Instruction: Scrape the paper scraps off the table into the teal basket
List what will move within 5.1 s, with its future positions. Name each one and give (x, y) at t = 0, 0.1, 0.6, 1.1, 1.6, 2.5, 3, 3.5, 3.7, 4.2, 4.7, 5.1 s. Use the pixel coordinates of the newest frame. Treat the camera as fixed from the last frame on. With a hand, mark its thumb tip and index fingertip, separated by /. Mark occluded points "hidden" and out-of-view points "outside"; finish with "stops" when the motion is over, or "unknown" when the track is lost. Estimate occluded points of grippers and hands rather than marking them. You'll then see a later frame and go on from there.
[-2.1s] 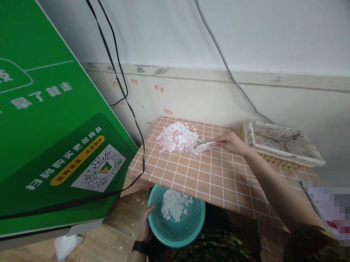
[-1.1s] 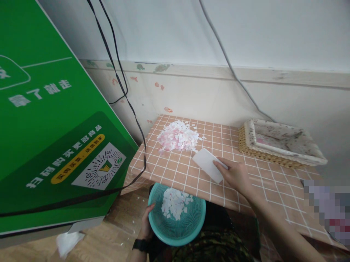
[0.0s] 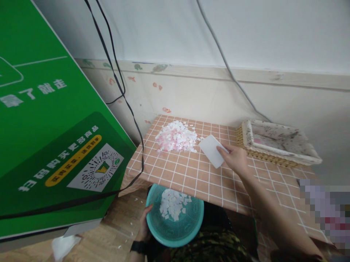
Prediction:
white scraper card: (214, 151) (215, 151) (215, 138) (217, 135) (213, 136) (213, 146) (217, 139) (220, 149) (217, 137) (218, 140) (213, 141) (213, 145)
right hand: (221, 147)/(221, 144) (222, 146)/(221, 143) (221, 134)/(220, 136) (221, 131)/(219, 132) (219, 132)/(216, 132) (223, 141)/(217, 142) (228, 137)/(222, 138) (233, 143)/(225, 144) (228, 136)/(223, 136) (230, 137)/(226, 136) (222, 141)/(217, 140) (227, 148)/(217, 144)

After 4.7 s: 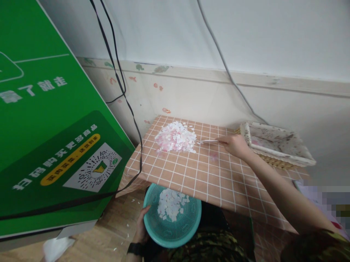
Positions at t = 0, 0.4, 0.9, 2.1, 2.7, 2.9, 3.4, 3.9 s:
white scraper card: (212, 142) (212, 146) (221, 159) (203, 152) (198, 155) (204, 158) (209, 170) (219, 156)
right hand: (221, 142)/(216, 141) (225, 149)/(216, 145) (229, 159)/(227, 149) (213, 156)/(206, 147) (209, 156)/(200, 150) (215, 161)/(207, 153) (215, 173)/(217, 162) (224, 158)/(229, 148)

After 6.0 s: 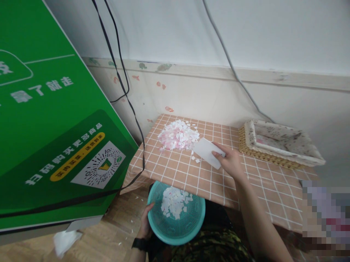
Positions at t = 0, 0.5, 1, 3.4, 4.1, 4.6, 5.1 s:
white scraper card: (208, 153) (208, 154) (204, 159) (174, 143) (186, 141) (186, 147) (177, 161)
right hand: (215, 152)/(212, 142) (215, 153)/(213, 144) (209, 156)/(207, 148) (180, 140)/(174, 139) (190, 138)/(184, 137) (192, 146)/(187, 144) (193, 167)/(184, 162)

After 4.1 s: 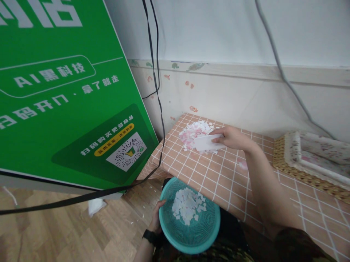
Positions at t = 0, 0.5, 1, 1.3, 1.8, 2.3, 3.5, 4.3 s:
white scraper card: (208, 143) (208, 149) (197, 161) (193, 162) (225, 155) (202, 164) (231, 159) (255, 162)
right hand: (214, 140)/(207, 138) (216, 148)/(210, 145) (213, 170)/(204, 163) (204, 176)/(194, 165) (236, 163)/(234, 156) (212, 177)/(205, 166) (236, 161)/(240, 154) (259, 164)/(263, 158)

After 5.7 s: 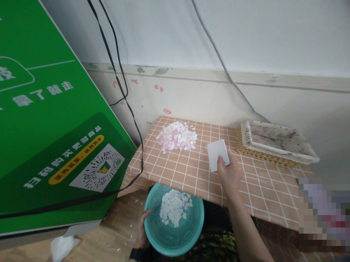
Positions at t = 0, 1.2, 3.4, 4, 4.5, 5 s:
teal plastic basket: (174, 220) (174, 220) hidden (191, 228) stops
white scraper card: (218, 155) (210, 155) (202, 133) (192, 140) (195, 142) (195, 143)
right hand: (220, 157)/(226, 151) (213, 157)/(217, 151) (206, 134)/(201, 133) (200, 139)/(196, 137) stops

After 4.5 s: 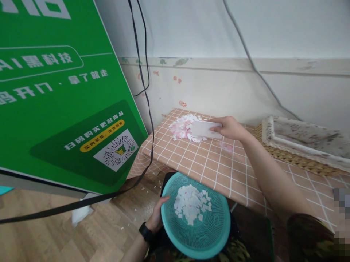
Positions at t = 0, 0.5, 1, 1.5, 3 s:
white scraper card: (207, 130) (206, 131) (202, 133) (205, 139) (203, 138)
right hand: (212, 129)/(206, 124) (213, 129)/(207, 124) (206, 133)/(201, 129) (210, 137)/(205, 134) (208, 136)/(204, 134)

